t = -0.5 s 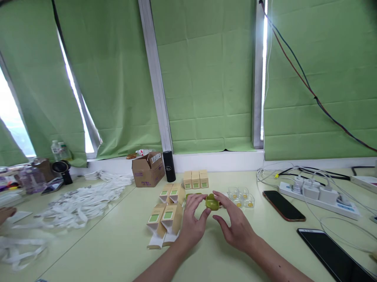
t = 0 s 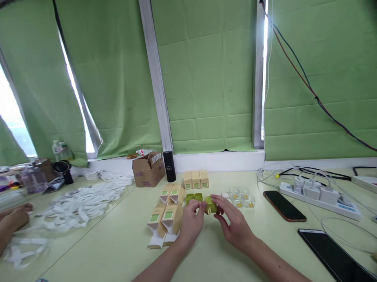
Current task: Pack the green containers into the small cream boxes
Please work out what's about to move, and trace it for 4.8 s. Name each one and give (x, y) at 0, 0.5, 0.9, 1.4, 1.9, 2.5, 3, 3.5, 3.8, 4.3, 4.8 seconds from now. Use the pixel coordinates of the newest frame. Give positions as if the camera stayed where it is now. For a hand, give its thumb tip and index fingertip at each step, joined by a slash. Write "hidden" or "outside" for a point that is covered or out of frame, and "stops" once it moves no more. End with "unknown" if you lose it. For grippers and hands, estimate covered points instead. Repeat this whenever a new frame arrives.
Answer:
green lid with gold ring: (210, 205) (216, 204) (216, 207) (215, 206) (204, 198) (204, 199) (203, 197) (203, 197) (203, 198) (206, 201) (209, 203)
small white insert: hidden hidden hidden hidden (227, 202) (226, 199) (224, 195) (220, 198) (221, 199) (218, 202) (215, 204)
left hand: (205, 200)/(206, 214) (208, 209)/(207, 197) (209, 216)/(212, 197) (213, 216)/(214, 200) (206, 203)/(204, 193) (204, 204)/(205, 194) (201, 200)/(202, 192) (200, 198)/(200, 192) (201, 198)/(201, 193) (206, 200)/(204, 195) (211, 204)/(207, 198)
right hand: (220, 214)/(212, 201) (220, 208)/(217, 197) (219, 209)/(215, 199) (225, 203)/(221, 196) (234, 204)/(226, 196) (233, 202)/(228, 197) (228, 195)/(224, 196) (223, 200)/(222, 195) (222, 203)/(220, 195) (219, 201)/(217, 197) (216, 203)/(214, 198)

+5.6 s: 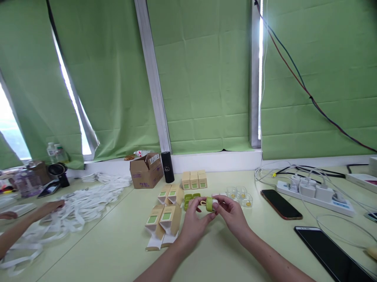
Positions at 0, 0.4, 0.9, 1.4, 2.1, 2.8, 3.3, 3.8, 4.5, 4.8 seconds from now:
left hand: (215, 213)/(207, 200) (211, 213)/(210, 198) (209, 214)/(211, 201) (210, 210)/(210, 199) (211, 210)/(211, 198) (210, 209)/(210, 197) (212, 208)/(210, 198) (215, 211)/(212, 197) (214, 210)/(212, 196) (210, 206)/(211, 196)
right hand: (214, 203)/(212, 199) (215, 202)/(214, 201) (213, 203)/(214, 207) (213, 206)/(214, 209) (216, 213)/(208, 203) (217, 212)/(207, 202) (218, 212)/(206, 202) (217, 212)/(208, 203) (217, 215)/(208, 199) (217, 214)/(210, 199)

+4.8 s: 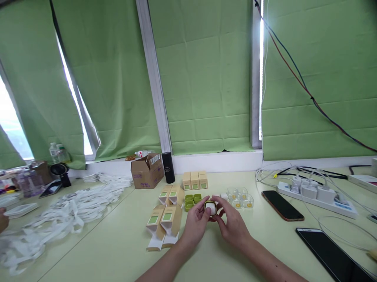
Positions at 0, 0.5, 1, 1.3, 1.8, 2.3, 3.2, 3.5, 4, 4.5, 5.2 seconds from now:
green lid with gold ring: (210, 206) (212, 202) (212, 207) (212, 206) (211, 204) (206, 201) (202, 196) stops
small white insert: (211, 208) (215, 198) (215, 201) (215, 203) (215, 207) (211, 204) (205, 201) stops
clear plastic container base: (237, 204) hidden hidden hidden hidden hidden hidden (210, 221) (211, 222) (214, 214) (213, 207)
left hand: (211, 207)/(212, 196) (206, 206)/(206, 197) (206, 213)/(212, 201) (209, 212)/(211, 200) (214, 208)/(213, 204) (207, 201)/(209, 209) (200, 197)/(204, 206) stops
right hand: (217, 214)/(211, 199) (216, 204)/(218, 197) (217, 201)/(215, 203) (221, 199)/(216, 207) (223, 200)/(218, 205) (217, 204)/(216, 211) (231, 209)/(228, 211) (220, 227)/(216, 228) (217, 231)/(212, 214) (217, 225)/(210, 209) (215, 208)/(211, 207)

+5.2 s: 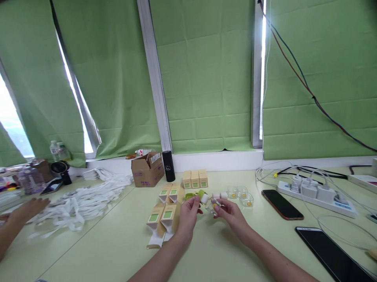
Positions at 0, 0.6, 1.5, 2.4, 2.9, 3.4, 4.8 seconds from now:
green lid with gold ring: (201, 194) (207, 200) (208, 200) (210, 202) (214, 199) (212, 199) (210, 201)
small white insert: (204, 199) (211, 205) (212, 206) hidden hidden hidden hidden
left hand: (200, 196)/(204, 203) (208, 200)/(207, 206) (209, 201)/(208, 205) (208, 203)/(207, 199) (213, 210)/(207, 197) (213, 208)/(208, 196) (212, 206)/(207, 196)
right hand: (215, 207)/(211, 206) (214, 207)/(210, 205) (216, 208)/(211, 203) (216, 208)/(212, 202) (220, 205)/(217, 197) (217, 204)/(215, 194) (214, 207)/(215, 195)

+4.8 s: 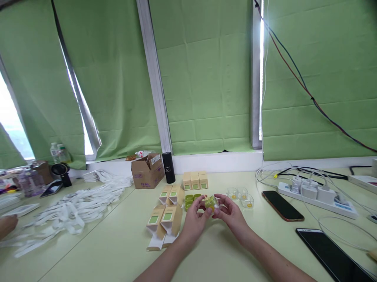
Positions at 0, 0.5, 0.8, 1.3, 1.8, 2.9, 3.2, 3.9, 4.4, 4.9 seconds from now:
green lid with gold ring: (210, 203) (209, 207) (213, 214) (215, 216) stops
clear plastic container base: (213, 207) (214, 208) (215, 219) (216, 224) (216, 225) stops
small cream box with green label: (170, 219) (170, 219) (170, 219) (170, 219) (170, 219) (174, 221) (174, 220) (179, 213) (212, 195) (211, 198)
left hand: (212, 207)/(207, 197) (214, 216)/(208, 201) (211, 223)/(215, 208) (217, 228)/(216, 212) (217, 229)/(214, 214) (168, 227)/(178, 208) (165, 226)/(177, 209) (166, 218)/(179, 205) (203, 206)/(213, 190) (203, 208)/(210, 190)
right hand: (215, 209)/(215, 197) (220, 207)/(220, 196) (224, 202)/(225, 195) (224, 203)/(225, 196) (224, 204)/(224, 196) (224, 204)/(223, 197) (223, 204)/(222, 197) (220, 206)/(217, 199) (211, 206)/(211, 198) (219, 201)/(216, 192)

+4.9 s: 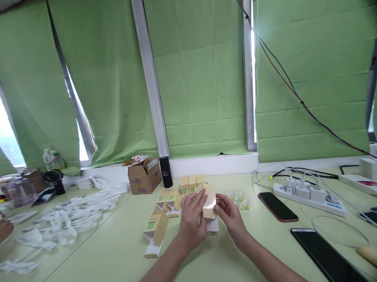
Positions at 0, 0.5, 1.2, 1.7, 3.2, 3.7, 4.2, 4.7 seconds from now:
left hand: (200, 212)/(207, 194) (202, 214)/(203, 196) (204, 206)/(206, 201) (203, 209)/(203, 198) (206, 219)/(202, 205) (202, 216)/(196, 196) (204, 213)/(205, 200) (203, 210)/(200, 194)
right hand: (216, 205)/(213, 196) (215, 205)/(215, 192) (210, 209)/(208, 197) (214, 207)/(213, 194) (219, 213)/(213, 204) (214, 211)/(217, 193) (218, 206)/(218, 192) (215, 210)/(210, 199)

